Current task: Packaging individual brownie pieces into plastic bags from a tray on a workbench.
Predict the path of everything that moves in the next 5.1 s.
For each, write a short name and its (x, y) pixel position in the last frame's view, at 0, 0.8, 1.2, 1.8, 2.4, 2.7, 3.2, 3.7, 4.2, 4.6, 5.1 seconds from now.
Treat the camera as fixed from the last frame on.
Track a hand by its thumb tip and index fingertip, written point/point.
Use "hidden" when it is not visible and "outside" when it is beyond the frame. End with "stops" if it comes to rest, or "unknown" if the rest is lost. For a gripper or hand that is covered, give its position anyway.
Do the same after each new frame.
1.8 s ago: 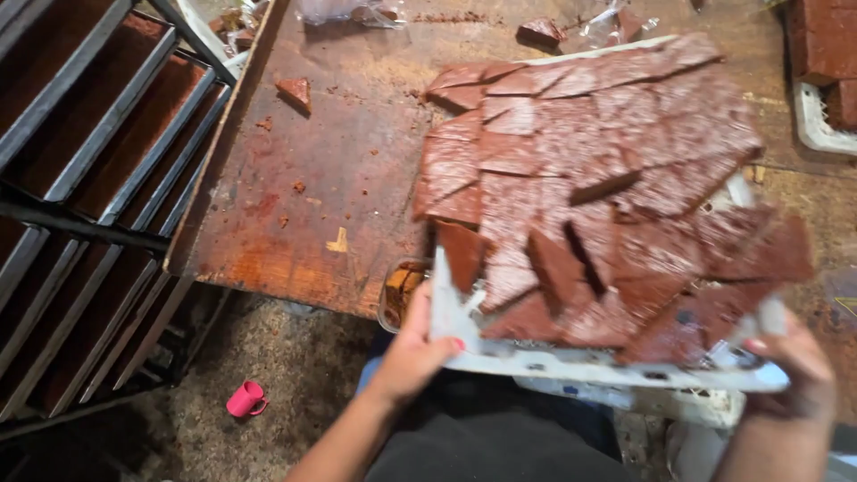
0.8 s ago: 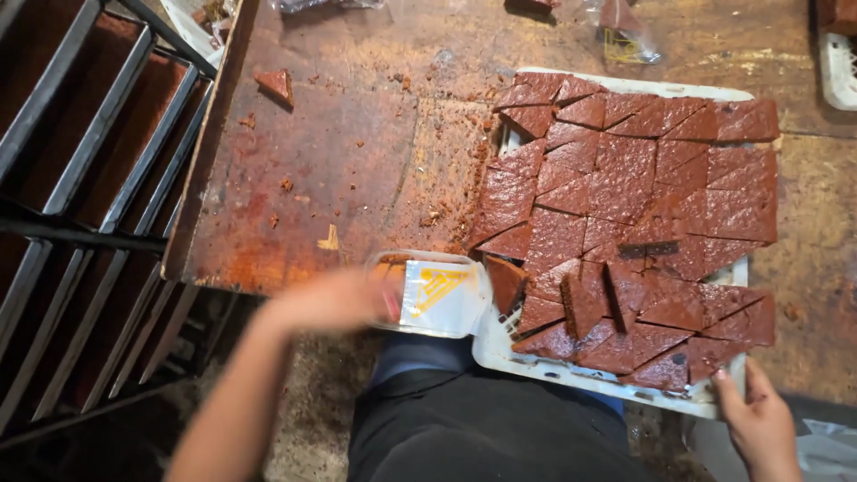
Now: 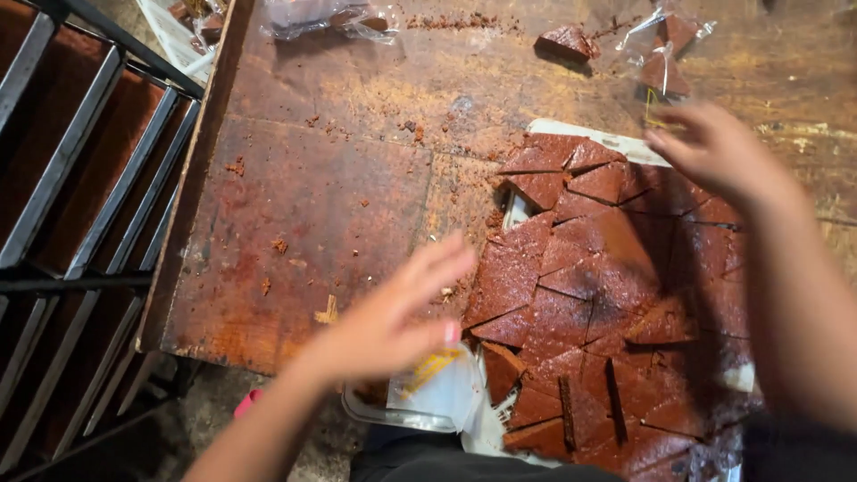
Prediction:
triangular brownie piece: hidden hidden hidden hidden (471, 371) (509, 389) hidden hidden hidden hidden hidden
triangular brownie piece: hidden hidden hidden hidden (562, 299) (562, 299) (563, 277) (500, 412) hidden hidden hidden
triangular brownie piece: (501, 371) (501, 371) (501, 371) (501, 371) (501, 371) (501, 371) (501, 371) (501, 371) (487, 337) (455, 394) hidden
clear plastic bag: hidden hidden (418, 371) (428, 357) (440, 361) (509, 381) hidden hidden hidden hidden hidden
clear plastic bag: hidden hidden hidden hidden hidden hidden (427, 361) (489, 397) hidden hidden hidden
left hand: (456, 327)/(474, 257) (400, 417)/(386, 410) (407, 400)/(402, 416) (458, 389)/(454, 386) (435, 379)/(465, 347) (487, 441)/(523, 443) (439, 386)/(446, 377) (471, 429)/(507, 420) (427, 372)/(435, 366) (432, 389)/(458, 354) (444, 392)/(446, 388)
right hand: (645, 140)/(650, 115) (460, 287)/(479, 252) (496, 341)/(495, 297) (541, 234)/(554, 176) (509, 405)/(484, 387) (533, 390)/(508, 360) (570, 295)/(592, 272) (520, 397)/(496, 363) (473, 364)/(500, 334) (474, 429)/(457, 401) (537, 377)/(568, 353)

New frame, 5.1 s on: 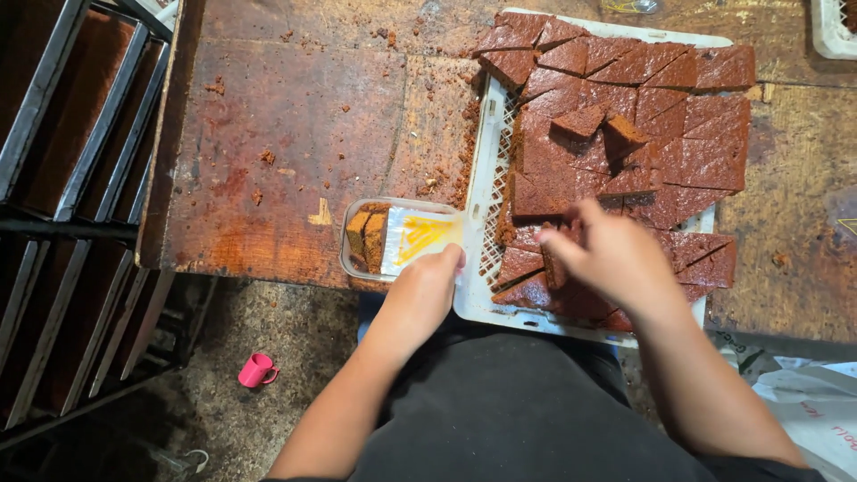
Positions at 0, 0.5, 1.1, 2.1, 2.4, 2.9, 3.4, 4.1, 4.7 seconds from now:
triangular brownie piece: (556, 261) (503, 263) (608, 129) hidden hidden hidden hidden hidden hidden
triangular brownie piece: hidden hidden hidden (531, 230) (532, 248) (497, 290) (513, 269) (553, 251) hidden
triangular brownie piece: hidden hidden hidden (534, 278) (534, 278) hidden hidden hidden (539, 244)
clear plastic bag: (435, 237) (467, 243) (608, 113) hidden hidden hidden hidden hidden hidden
clear plastic bag: hidden hidden hidden (435, 243) (445, 246) (490, 278) (507, 270) (555, 255) hidden
left hand: (454, 273)/(456, 269) (465, 277)/(493, 241) (494, 315)/(523, 289) (459, 262)/(445, 259) (465, 277)/(475, 259) (522, 350)/(563, 320) (516, 350)/(557, 320) (537, 298)/(585, 284) (450, 259)/(462, 252)
right hand: (541, 240)/(568, 222) (524, 290)/(507, 266) (614, 223)/(601, 176) (559, 244)/(552, 224) (564, 268)/(556, 245) (548, 301)/(552, 255) (524, 277)/(520, 225) (551, 249)/(524, 212) (536, 295)/(509, 270)

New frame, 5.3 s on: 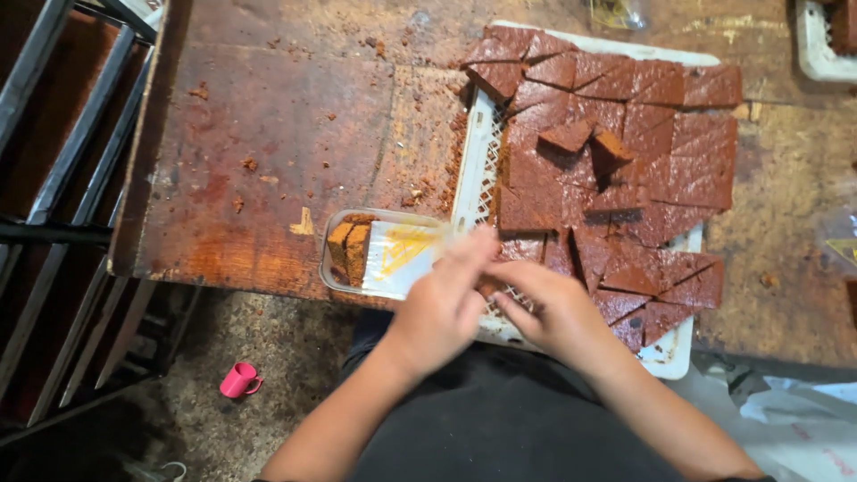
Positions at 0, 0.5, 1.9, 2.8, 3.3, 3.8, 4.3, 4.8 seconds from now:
triangular brownie piece: (490, 278) (532, 338) hidden hidden hidden hidden hidden hidden
triangular brownie piece: hidden hidden (548, 310) (479, 245) hidden hidden hidden hidden
triangular brownie piece: hidden hidden hidden hidden (554, 266) (490, 252) (545, 241) (523, 252)
clear plastic bag: (455, 252) (527, 335) hidden hidden hidden hidden hidden hidden
clear plastic bag: hidden hidden (421, 251) (470, 245) hidden hidden hidden hidden
left hand: (470, 283)/(496, 240) (470, 306)/(505, 282) (442, 280)/(442, 277) (499, 312)/(531, 288) (427, 282)/(434, 277) (433, 255)/(423, 250) (407, 256)/(399, 269) (438, 286)/(438, 265)
right hand: (492, 297)/(481, 271) (540, 302)/(534, 309) (560, 357)/(534, 301) (518, 278)/(490, 249) (539, 289)/(543, 243) (516, 273)/(508, 249) (566, 253)/(566, 227) (538, 275)/(532, 242)

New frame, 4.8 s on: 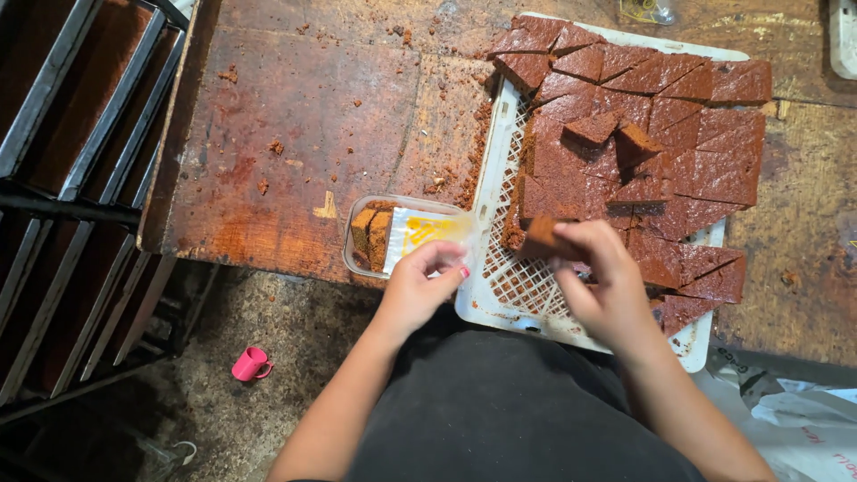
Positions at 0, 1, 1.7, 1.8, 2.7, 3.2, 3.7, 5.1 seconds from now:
triangular brownie piece: hidden (582, 246) (511, 271) (490, 245) hidden hidden hidden hidden
triangular brownie piece: hidden hidden hidden hidden (573, 229) (496, 277) (577, 300) hidden
clear plastic bag: hidden (437, 243) (466, 245) (481, 231) hidden hidden hidden hidden
clear plastic bag: hidden hidden hidden hidden (436, 236) (467, 249) (573, 296) hidden
left hand: (460, 272)/(460, 252) (451, 261)/(455, 265) (470, 280)/(513, 237) (493, 274)/(535, 245) (463, 266)/(469, 258) (464, 281)/(503, 239) (502, 289)/(532, 282) (492, 287)/(531, 250)
right hand: (562, 263)/(559, 229) (577, 281)/(570, 225) (527, 294)/(521, 285) (507, 288)/(510, 274) (594, 248)/(599, 223) (522, 302)/(497, 289) (614, 295)/(551, 273) (518, 299)/(516, 265)

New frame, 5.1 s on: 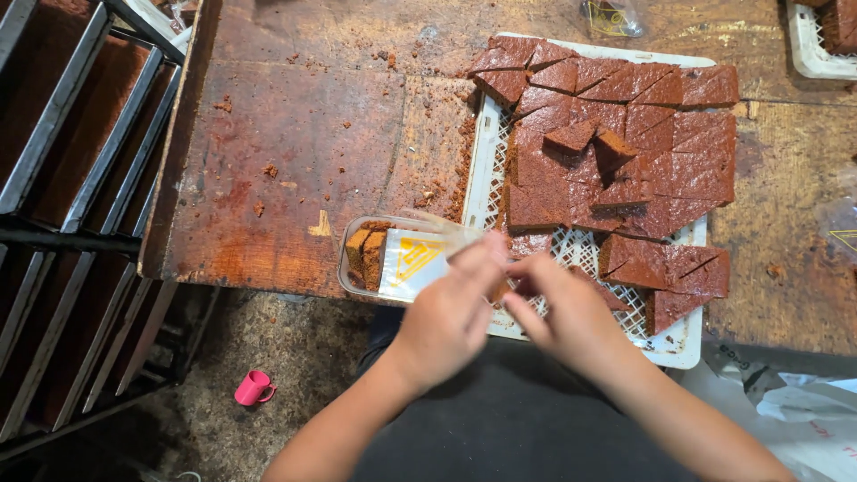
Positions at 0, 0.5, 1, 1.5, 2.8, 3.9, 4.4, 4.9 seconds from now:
triangular brownie piece: (599, 291) (599, 291) (529, 257) (515, 264) hidden hidden hidden hidden
triangular brownie piece: hidden hidden hidden hidden (579, 279) (574, 280) (483, 282) (509, 251)
clear plastic bag: hidden hidden hidden hidden hidden (429, 262) (455, 260) (500, 250)
left hand: (479, 290)/(511, 252) (456, 293)/(450, 290) (444, 268)/(446, 262) (453, 275)/(452, 255) (429, 289)/(459, 271) (439, 284)/(450, 275) (454, 289)/(480, 247) (510, 333)/(549, 314)
right hand: (506, 302)/(502, 269) (653, 232)/(643, 218) (563, 289)/(555, 264) (553, 296)/(547, 273) (599, 270)/(609, 262) (576, 304)/(572, 268) (509, 307)/(483, 282) (540, 286)/(553, 224)

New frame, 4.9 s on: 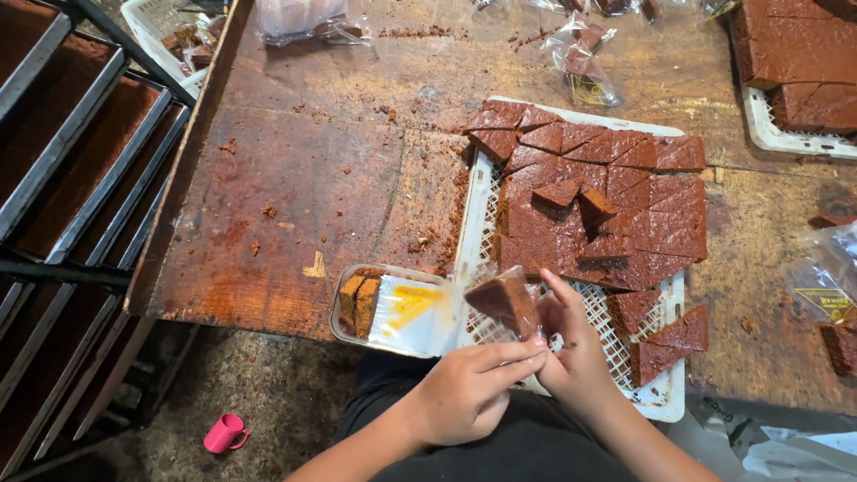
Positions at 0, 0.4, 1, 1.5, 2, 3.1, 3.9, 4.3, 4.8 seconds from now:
triangular brownie piece: (604, 252) (604, 252) (676, 284) (500, 308) hidden hidden hidden hidden hidden
triangular brownie piece: (632, 309) (632, 309) (632, 309) (632, 309) (624, 309) (483, 345) hidden hidden hidden
triangular brownie piece: (686, 329) (686, 329) (686, 329) (686, 329) (686, 329) (686, 329) (686, 329) (629, 325) (607, 296)
triangular brownie piece: (653, 360) (653, 360) (653, 360) (653, 360) (653, 360) (653, 360) (653, 360) (653, 360) (567, 345)
clear plastic bag: hidden (419, 302) (422, 305) (492, 304) hidden hidden hidden hidden hidden
clear plastic bag: hidden hidden hidden hidden (421, 306) (439, 304) hidden hidden hidden
left hand: (504, 380)/(543, 362) (439, 333)/(439, 336) (428, 330)/(434, 325) (505, 391)/(541, 360) (448, 342)/(444, 338) (460, 347)/(486, 304) (442, 336)/(438, 339) (437, 330)/(440, 329) (430, 343)/(445, 337)
right hand: (533, 333)/(545, 274) (610, 215)/(628, 201) (666, 295)/(698, 270) (534, 341)/(535, 320) (595, 327)/(642, 305) (497, 362)/(483, 337) (723, 280)/(721, 309) (637, 324)/(646, 344) (564, 359)/(578, 344)

